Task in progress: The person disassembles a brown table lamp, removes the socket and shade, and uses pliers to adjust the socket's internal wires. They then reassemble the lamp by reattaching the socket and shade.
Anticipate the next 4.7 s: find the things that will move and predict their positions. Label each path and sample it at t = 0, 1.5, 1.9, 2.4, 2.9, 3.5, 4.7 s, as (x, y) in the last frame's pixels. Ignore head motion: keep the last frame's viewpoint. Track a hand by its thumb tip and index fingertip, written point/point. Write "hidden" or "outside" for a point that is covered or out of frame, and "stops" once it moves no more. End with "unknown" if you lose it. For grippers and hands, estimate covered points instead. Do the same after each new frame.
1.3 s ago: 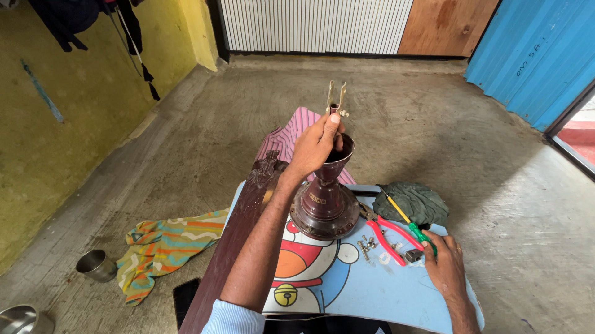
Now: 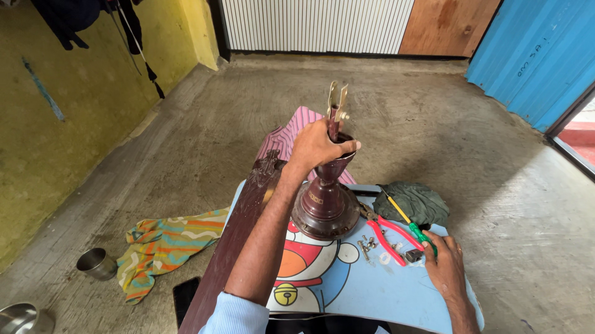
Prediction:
red-handled pliers: (383, 230) (383, 230) (383, 230) (378, 224) (384, 221) (415, 173) (378, 185)
left hand: (356, 148)/(337, 133) (351, 104)/(354, 94) (338, 106)/(352, 110) (333, 104)/(346, 115) (327, 102)/(343, 118) (326, 101)/(344, 122) (325, 100)/(351, 134)
right hand: (425, 245)/(425, 231) (429, 243)/(430, 230) (390, 249)/(394, 230) (385, 241)/(392, 234) (383, 224)/(393, 231) (436, 200)/(430, 209) (411, 218)/(402, 219)

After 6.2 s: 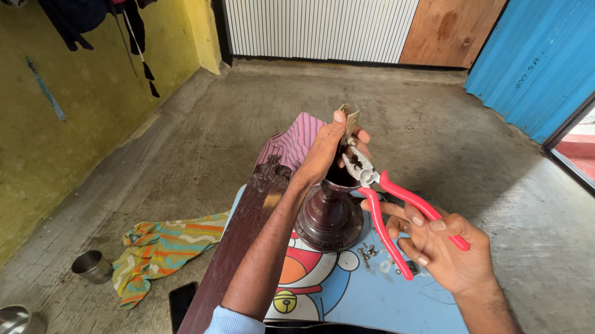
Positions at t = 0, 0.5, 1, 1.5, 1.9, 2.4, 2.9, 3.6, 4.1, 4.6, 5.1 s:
brown lamp-like body with cone cups, rod and metal bracket: (334, 196) (334, 196) (333, 197) (333, 196) (335, 197) (336, 198) (338, 198) (354, 204) (357, 203) (353, 202) (350, 204)
red-handled pliers: (389, 197) (390, 191) (393, 190) (396, 186) (398, 195) (399, 196) (400, 193) (412, 199) (421, 202) (429, 194) (426, 182)
left hand: (336, 115)/(362, 140) (336, 115)/(364, 143) (338, 115)/(362, 145) (359, 135)/(350, 153) (369, 141)/(353, 154) (371, 141)/(354, 155) (369, 141)/(352, 153) (359, 130)/(378, 154) (368, 131)/(383, 151) (376, 131)/(387, 147) (381, 131)/(390, 134)
right hand: (440, 222)/(423, 226) (442, 211)/(427, 217) (441, 211)/(428, 219) (445, 196)/(427, 206) (412, 189)/(379, 194) (413, 168)/(368, 195) (412, 204)/(386, 216) (444, 228)/(405, 228) (442, 236)/(412, 226) (429, 227)/(413, 208) (414, 174)/(400, 183)

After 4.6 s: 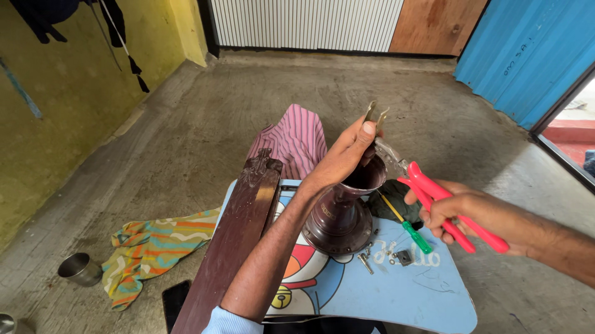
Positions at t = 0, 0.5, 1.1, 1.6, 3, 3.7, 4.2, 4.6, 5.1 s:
red-handled pliers: (424, 186) (421, 175) (410, 166) (402, 166) (404, 168) (385, 171) (393, 170) (401, 166) (378, 175)
left hand: (370, 124)/(380, 139) (374, 123)/(384, 126) (355, 119)/(384, 125) (352, 119)/(372, 132) (356, 123)/(370, 141) (349, 118)/(372, 132) (352, 121)/(368, 131) (350, 124)/(364, 139) (343, 122)/(367, 127)
right hand: (425, 220)/(408, 201) (410, 167)/(395, 176) (392, 153)/(385, 163) (402, 176)/(389, 177) (415, 202)/(399, 195) (389, 211)/(376, 192) (394, 208)/(379, 193) (405, 186)/(390, 187) (374, 210)/(367, 185)

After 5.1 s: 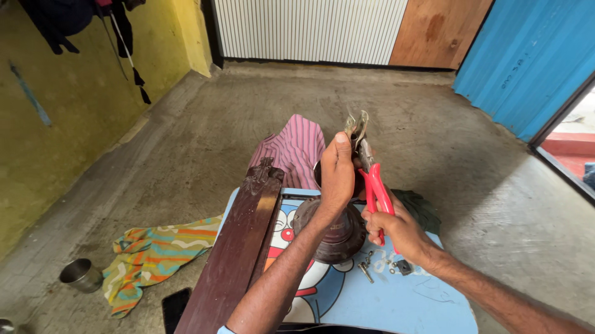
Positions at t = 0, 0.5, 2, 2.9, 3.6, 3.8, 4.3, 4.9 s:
red-handled pliers: (376, 186) (392, 180) (396, 174) (385, 193) (403, 247) (395, 250) (390, 255) (392, 255)
left hand: (341, 134)/(364, 138) (344, 134)/(362, 144) (340, 135)/(359, 139) (332, 129)/(346, 133) (360, 136)/(350, 137) (361, 138)/(354, 134) (360, 146)/(356, 136) (353, 145)/(351, 137)
right hand: (372, 221)/(364, 196) (404, 204)/(371, 195) (406, 194)/(379, 183) (406, 218)/(363, 183) (396, 270)/(411, 240) (390, 272)/(402, 241) (384, 272)/(396, 246) (389, 271)/(400, 264)

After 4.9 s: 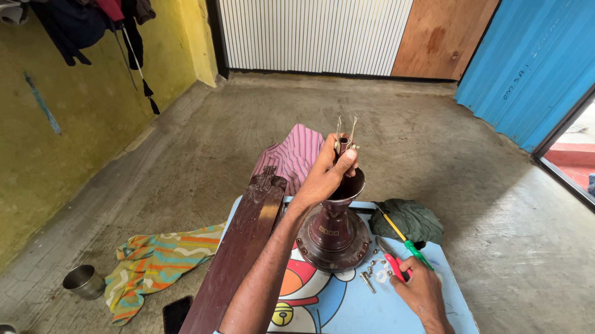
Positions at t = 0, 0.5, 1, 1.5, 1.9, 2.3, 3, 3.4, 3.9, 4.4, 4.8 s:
red-handled pliers: (395, 263) (401, 255) (421, 219) (405, 210) (405, 205) (402, 202) (405, 203) (405, 201) (391, 202) (399, 251) (390, 269)
left hand: (355, 152)/(353, 145) (360, 152)/(358, 146) (356, 159)/(357, 147) (344, 146)/(366, 158) (343, 145)/(365, 158) (347, 147)/(366, 166) (349, 149)/(365, 162) (352, 151)/(372, 160) (345, 147)/(358, 150) (354, 153)/(353, 153) (356, 156)/(357, 150)
right hand: (392, 278)/(403, 271) (399, 271)/(408, 274) (440, 235)/(420, 230) (458, 228)/(425, 224) (454, 230)/(404, 217) (456, 225)/(396, 203) (441, 233)/(419, 225) (417, 258)/(420, 231) (396, 230)/(400, 227) (402, 270)/(387, 270) (379, 291)/(385, 286)

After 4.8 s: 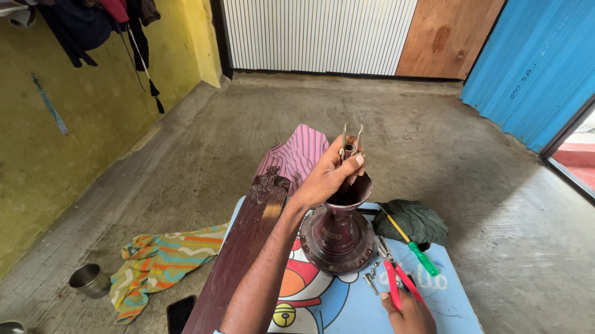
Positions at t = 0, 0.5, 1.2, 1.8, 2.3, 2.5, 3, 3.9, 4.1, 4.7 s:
left hand: (360, 158)/(361, 152) (368, 151)/(367, 153) (366, 149)/(363, 143) (361, 154)/(354, 140) (343, 142)/(345, 126) (337, 142)/(343, 126) (332, 142)/(342, 126) (343, 140)/(341, 144) (343, 140)/(341, 146) (354, 146)/(345, 153)
right hand: (385, 295)/(390, 290) (374, 297)/(384, 302) (380, 280)/(396, 275) (381, 151)/(381, 146) (359, 139)/(354, 152) (356, 146)/(353, 150) (354, 143)/(351, 151) (351, 145)/(352, 143) (351, 148)/(351, 142) (361, 147)/(359, 139)

